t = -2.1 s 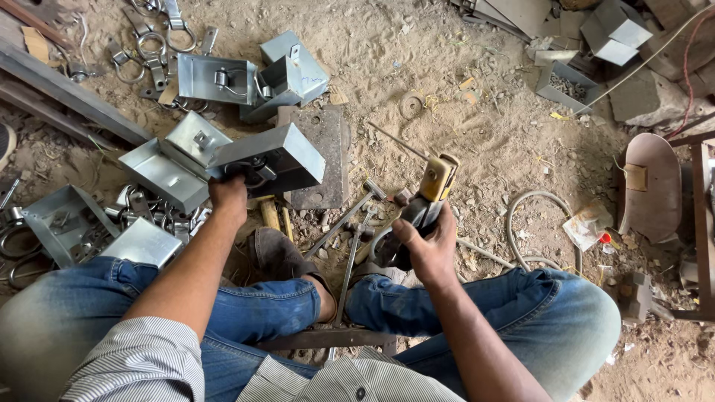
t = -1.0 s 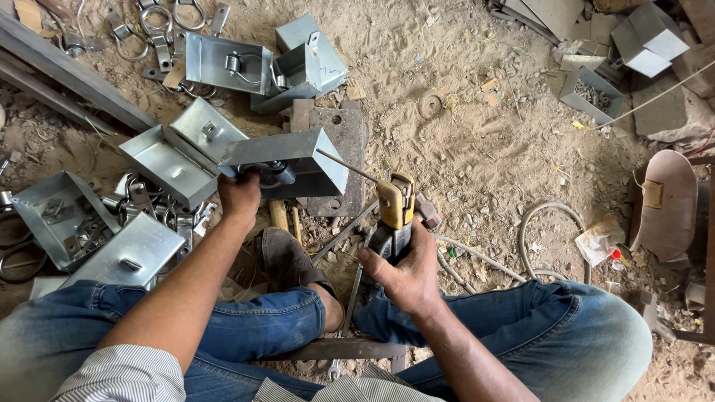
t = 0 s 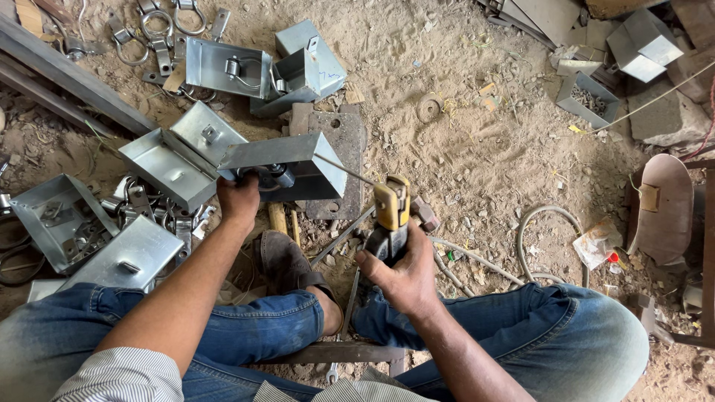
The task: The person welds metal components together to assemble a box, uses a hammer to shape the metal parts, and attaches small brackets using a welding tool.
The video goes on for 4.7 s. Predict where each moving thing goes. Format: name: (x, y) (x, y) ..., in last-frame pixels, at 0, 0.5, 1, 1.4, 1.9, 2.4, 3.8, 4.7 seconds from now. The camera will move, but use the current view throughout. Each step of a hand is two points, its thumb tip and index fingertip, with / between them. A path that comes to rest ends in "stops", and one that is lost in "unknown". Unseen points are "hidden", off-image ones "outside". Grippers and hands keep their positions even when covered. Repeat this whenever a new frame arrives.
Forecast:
yellow and black welding electrode holder: (390, 226) (392, 223) (393, 224) (388, 224) (389, 222) (391, 220) (408, 217) (402, 219)
right hand: (358, 255)/(378, 234) (360, 254)/(380, 233) (364, 256)/(379, 225) (359, 255)/(377, 229) (364, 252)/(377, 231) (360, 250)/(376, 199) (375, 244)/(394, 226) (373, 247)/(387, 230)

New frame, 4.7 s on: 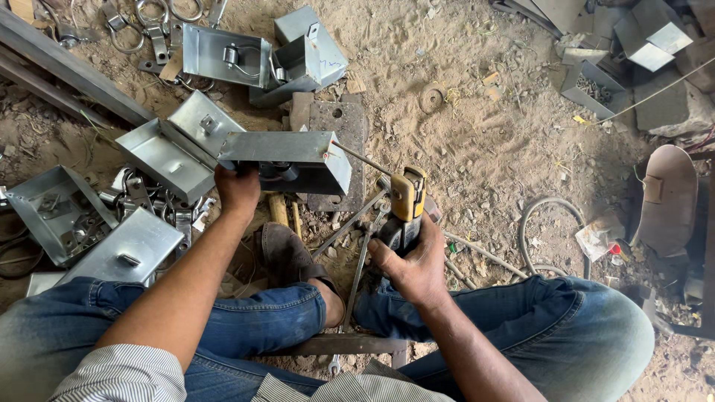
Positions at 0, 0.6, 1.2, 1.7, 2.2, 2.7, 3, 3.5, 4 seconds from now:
yellow and black welding electrode holder: (403, 214) (401, 214) (416, 199) (413, 207) (412, 208) (409, 207) (408, 207) stops
right hand: (373, 243)/(388, 226) (372, 243)/(386, 226) (383, 227)/(403, 207) (383, 238)/(400, 213) (380, 237)/(400, 213) (378, 235)/(395, 217) (377, 235)/(393, 219) (377, 236)/(393, 214) (376, 235)/(390, 221)

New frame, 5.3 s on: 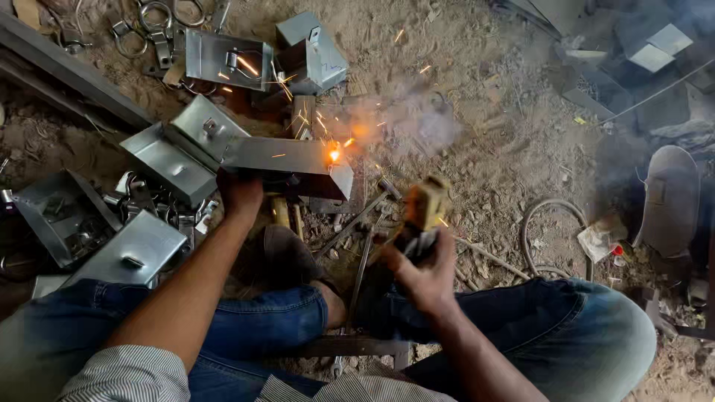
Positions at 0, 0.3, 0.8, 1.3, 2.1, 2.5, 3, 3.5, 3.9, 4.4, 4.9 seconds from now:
galvanized metal box with ring handle: (288, 166) (288, 166) (285, 162) (280, 156) (291, 154) (323, 143) (319, 143) (321, 141) (328, 148) (327, 148) (321, 141)
yellow and black welding electrode holder: (420, 222) (428, 220) (411, 231) (407, 227) (461, 158) (449, 192) (445, 194) (447, 192) (454, 197) stops
left hand: (255, 161)/(243, 154) (252, 158)/(244, 156) (248, 155)/(244, 151) (247, 150)/(236, 144) (250, 155)/(238, 149) (285, 137)/(277, 118) (291, 170)/(251, 132) (282, 170)/(247, 151) (295, 154)/(268, 147) (293, 165)/(259, 124) (338, 201)/(331, 185)
right hand: (389, 250)/(414, 227) (394, 253)/(408, 235) (379, 267)/(393, 243) (377, 259)/(391, 229) (451, 170)/(466, 161) (449, 203)/(457, 188) (456, 213)/(455, 188) (451, 207)/(462, 183) (443, 199)/(455, 176) (434, 198)/(448, 177) (436, 204)/(440, 186)

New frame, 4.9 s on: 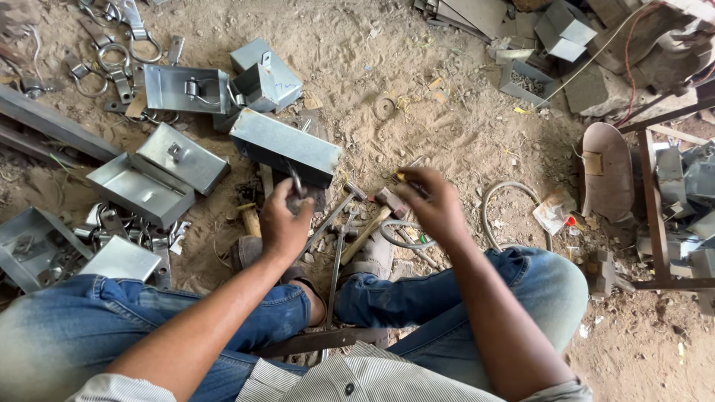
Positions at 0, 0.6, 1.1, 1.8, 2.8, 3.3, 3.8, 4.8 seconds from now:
galvanized metal box with ring handle: (286, 147) (287, 149) (291, 148) (291, 152) (283, 159) (280, 157) (280, 153) (256, 148)
left hand: (310, 201)/(301, 187) (329, 207)/(318, 176) (287, 191)/(279, 189) (255, 177)/(249, 107) (238, 157)/(231, 137) (283, 196)/(274, 190) (325, 193)/(310, 189) (186, 110)/(247, 123)
right hand: (397, 189)/(400, 173) (327, 238)/(341, 183) (342, 214)/(353, 183) (340, 220)/(352, 188) (348, 222)/(356, 200) (349, 225)/(353, 202) (353, 231)/(352, 205) (359, 219)/(363, 198)

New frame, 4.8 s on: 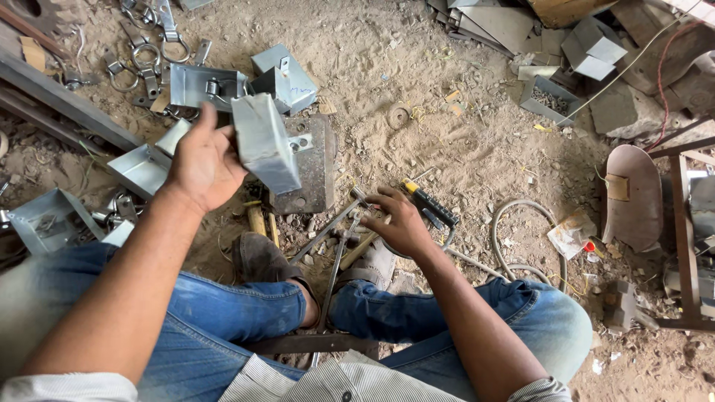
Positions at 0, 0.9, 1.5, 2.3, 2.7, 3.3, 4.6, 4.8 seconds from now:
galvanized metal box with ring handle: (266, 143) (264, 143) (264, 142) (243, 123) (281, 149) (287, 159) stops
small steel-handled hammer: (333, 277) (333, 277) (333, 277) (333, 277) (340, 271) (373, 255) (336, 139) (361, 141)
left hand: (201, 102)/(260, 118) (231, 127)/(258, 127) (260, 154)/(271, 149) (227, 134)/(245, 150) (246, 135)/(263, 143) (263, 133)/(258, 157) (269, 135)/(266, 159) (269, 137)/(270, 160)
right hand: (361, 220)/(368, 201) (359, 229)/(362, 207) (359, 226)/(364, 206) (354, 228)/(362, 223) (333, 265)/(357, 241) (373, 242)/(367, 250) (359, 153)/(360, 184) (382, 157)/(375, 184)

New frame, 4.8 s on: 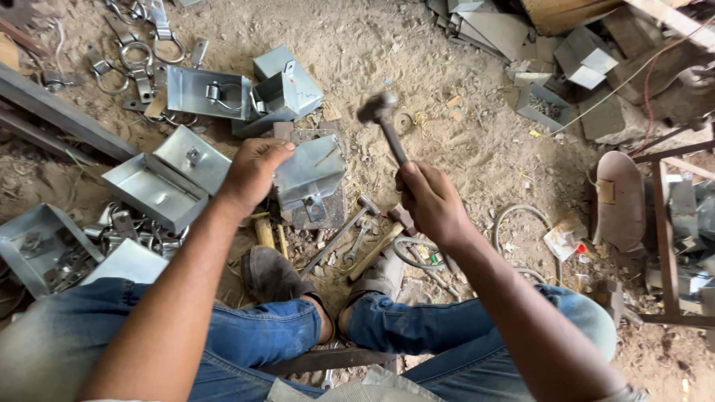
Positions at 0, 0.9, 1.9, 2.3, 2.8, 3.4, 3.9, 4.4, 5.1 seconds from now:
galvanized metal box with ring handle: (308, 172) (329, 157) (329, 156) (331, 155) (327, 154) (321, 163) (313, 158) (319, 161) (307, 173)
small steel-handled hammer: (402, 160) (407, 220) (382, 236) (374, 243) (380, 232) (377, 262) (347, 285) (348, 294) (348, 294)
left hand: (289, 148)/(290, 171) (335, 213)/(331, 207) (343, 214)/(338, 196) (343, 212)/(333, 201) (340, 210)/(338, 196) (315, 217)/(310, 213) (295, 197)/(290, 193) (282, 175)/(280, 164) (263, 156)/(276, 125)
right hand: (408, 170)/(401, 197) (408, 221)/(394, 234) (389, 240)/(389, 263) (378, 244)/(382, 265) (388, 236)/(386, 259) (371, 267)/(365, 267) (331, 299)/(335, 285) (352, 271)/(355, 259) (426, 223)/(434, 204)

